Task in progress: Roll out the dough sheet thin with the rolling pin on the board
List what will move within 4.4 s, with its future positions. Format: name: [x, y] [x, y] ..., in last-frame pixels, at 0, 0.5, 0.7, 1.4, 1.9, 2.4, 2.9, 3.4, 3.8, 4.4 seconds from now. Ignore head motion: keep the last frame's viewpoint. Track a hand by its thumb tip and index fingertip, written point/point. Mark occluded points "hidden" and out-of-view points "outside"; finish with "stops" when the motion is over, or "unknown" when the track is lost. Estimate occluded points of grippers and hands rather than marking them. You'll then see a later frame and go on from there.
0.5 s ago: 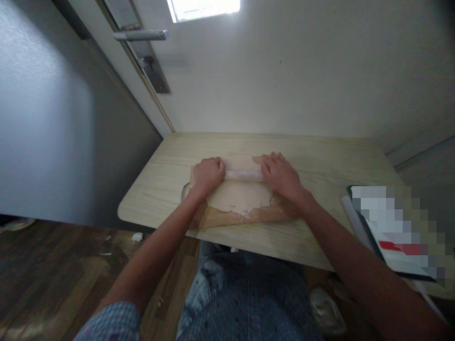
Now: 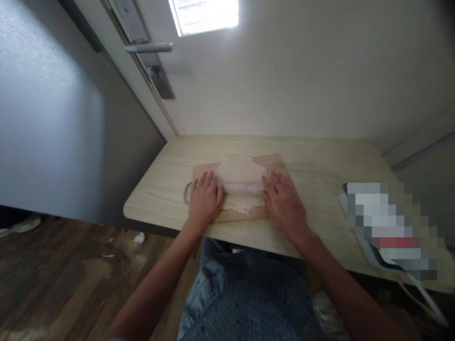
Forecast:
wooden rolling pin: [242, 189] [242, 182] [242, 177] [243, 173] [242, 186] [242, 183] [242, 178] [242, 181] [241, 190] [242, 179]
left hand: [221, 185]/[219, 178] [224, 174]/[222, 169] [224, 165]/[224, 163] [223, 159]/[222, 164] [223, 182]/[223, 180] [227, 178]/[221, 180] [227, 167]/[221, 174] [225, 174]/[220, 179] [227, 193]/[220, 184] [234, 170]/[227, 160]
right hand: [264, 192]/[263, 177] [260, 180]/[261, 168] [260, 167]/[261, 160] [258, 161]/[259, 156] [259, 188]/[258, 177] [256, 184]/[260, 180] [254, 175]/[259, 176] [254, 186]/[259, 179] [257, 198]/[257, 187] [257, 180]/[257, 172]

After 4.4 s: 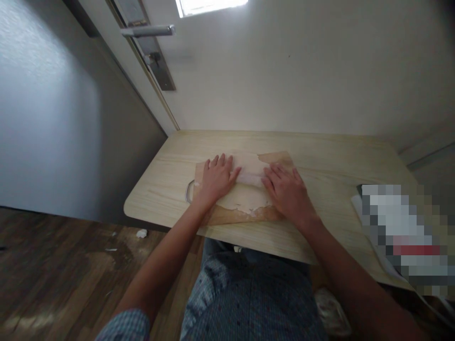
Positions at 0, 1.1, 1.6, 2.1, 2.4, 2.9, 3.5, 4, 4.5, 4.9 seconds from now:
wooden rolling pin: [247, 178] [249, 174] [245, 185] [244, 184] [245, 178] [249, 173] [246, 187] [246, 182] [250, 171] [248, 177]
left hand: [239, 169]/[232, 158] [242, 159]/[236, 154] [226, 178]/[221, 171] [225, 173]/[222, 162] [228, 163]/[228, 152] [232, 154]/[230, 152] [225, 178]/[224, 170] [228, 169]/[227, 159] [233, 152]/[231, 143] [232, 164]/[229, 164]
right hand: [264, 180]/[264, 171] [269, 171]/[267, 166] [268, 191]/[263, 181] [266, 189]/[263, 178] [265, 175]/[264, 166] [269, 165]/[265, 163] [267, 195]/[266, 181] [265, 184]/[266, 169] [268, 157]/[266, 152] [269, 172]/[266, 163]

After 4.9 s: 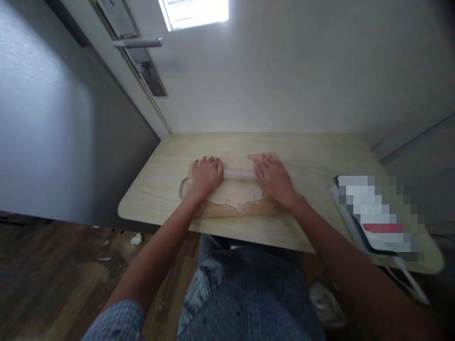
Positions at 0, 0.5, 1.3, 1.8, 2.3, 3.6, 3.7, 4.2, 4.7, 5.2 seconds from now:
wooden rolling pin: [237, 174] [235, 189] [234, 180] [236, 170] [235, 169] [233, 186] [234, 188] [233, 193] [235, 183] [234, 173]
left hand: [222, 163]/[220, 164] [217, 189]/[211, 177] [234, 169]/[233, 164] [232, 150]/[232, 156] [231, 151]/[231, 156] [232, 183]/[231, 177] [233, 187]/[231, 181] [232, 196]/[231, 185] [233, 176]/[232, 168] [232, 156]/[232, 161]
right hand: [256, 169]/[255, 161] [256, 196]/[253, 182] [237, 172]/[235, 162] [238, 152]/[238, 152] [240, 152]/[238, 155] [236, 185]/[235, 173] [236, 189]/[234, 178] [236, 197]/[233, 185] [236, 176]/[233, 169] [236, 156]/[237, 156]

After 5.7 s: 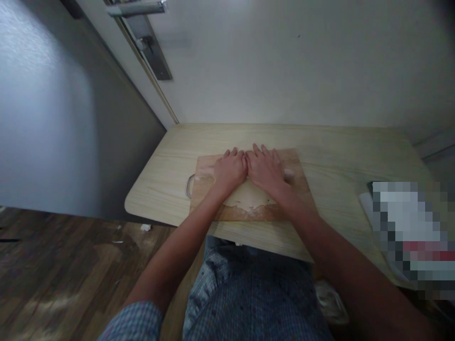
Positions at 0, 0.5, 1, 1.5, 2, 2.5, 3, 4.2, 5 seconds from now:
wooden rolling pin: [245, 171] [245, 182] [245, 182] [244, 170] [243, 171] [245, 183] [245, 180] [245, 180] [246, 174]
left hand: [244, 157]/[244, 157] [244, 178]/[243, 170] [244, 182]/[243, 172] [241, 155]/[239, 157] [241, 159]/[238, 160] [243, 181]/[240, 177] [243, 172]/[240, 164] [244, 175]/[241, 171] [245, 162]/[240, 168]
right hand: [248, 159]/[247, 157] [248, 179]/[244, 170] [249, 176]/[245, 165] [246, 153]/[245, 150] [245, 158]/[246, 156] [248, 178]/[250, 172] [248, 171]/[248, 164] [249, 173]/[250, 169] [248, 162]/[249, 165]

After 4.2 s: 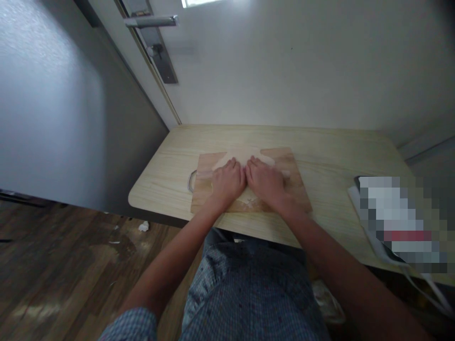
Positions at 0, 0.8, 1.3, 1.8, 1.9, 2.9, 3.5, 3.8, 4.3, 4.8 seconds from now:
wooden rolling pin: [244, 175] [245, 169] [244, 166] [244, 177] [244, 181] [246, 166] [244, 174] [244, 181] [246, 168] [245, 160]
left hand: [243, 169]/[240, 167] [244, 159]/[239, 165] [242, 153]/[237, 161] [245, 172]/[240, 173] [244, 186]/[244, 176] [244, 156]/[238, 163] [245, 165]/[241, 171] [245, 187]/[243, 176] [240, 154]/[236, 147] [238, 138]/[235, 142]
right hand: [248, 168]/[249, 165] [247, 158]/[248, 162] [248, 154]/[248, 159] [248, 171]/[249, 172] [248, 184]/[247, 180] [250, 157]/[251, 163] [249, 166]/[251, 169] [249, 188]/[247, 177] [249, 157]/[250, 150] [249, 142]/[252, 140]

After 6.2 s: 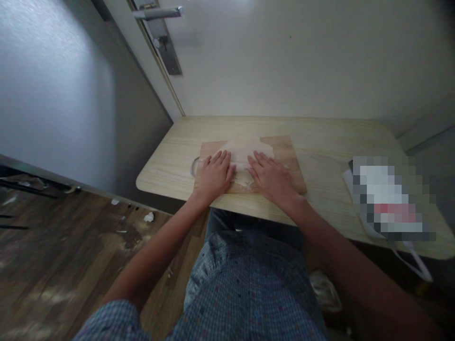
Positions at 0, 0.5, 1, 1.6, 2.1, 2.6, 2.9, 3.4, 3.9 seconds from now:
wooden rolling pin: [242, 167] [242, 159] [242, 155] [240, 160] [239, 164] [242, 165] [241, 166] [239, 169] [238, 172]
left hand: [233, 165]/[232, 154] [231, 147]/[230, 138] [232, 138]/[229, 133] [227, 146]/[226, 140] [223, 154]/[222, 150] [224, 152]/[227, 143] [227, 154]/[232, 144] [224, 157]/[231, 144] [222, 163]/[230, 151]
right hand: [251, 170]/[249, 158] [252, 150]/[251, 143] [253, 141]/[254, 134] [253, 153]/[252, 145] [255, 158]/[253, 150] [256, 155]/[251, 150] [255, 156]/[248, 149] [256, 161]/[247, 154] [254, 168]/[247, 161]

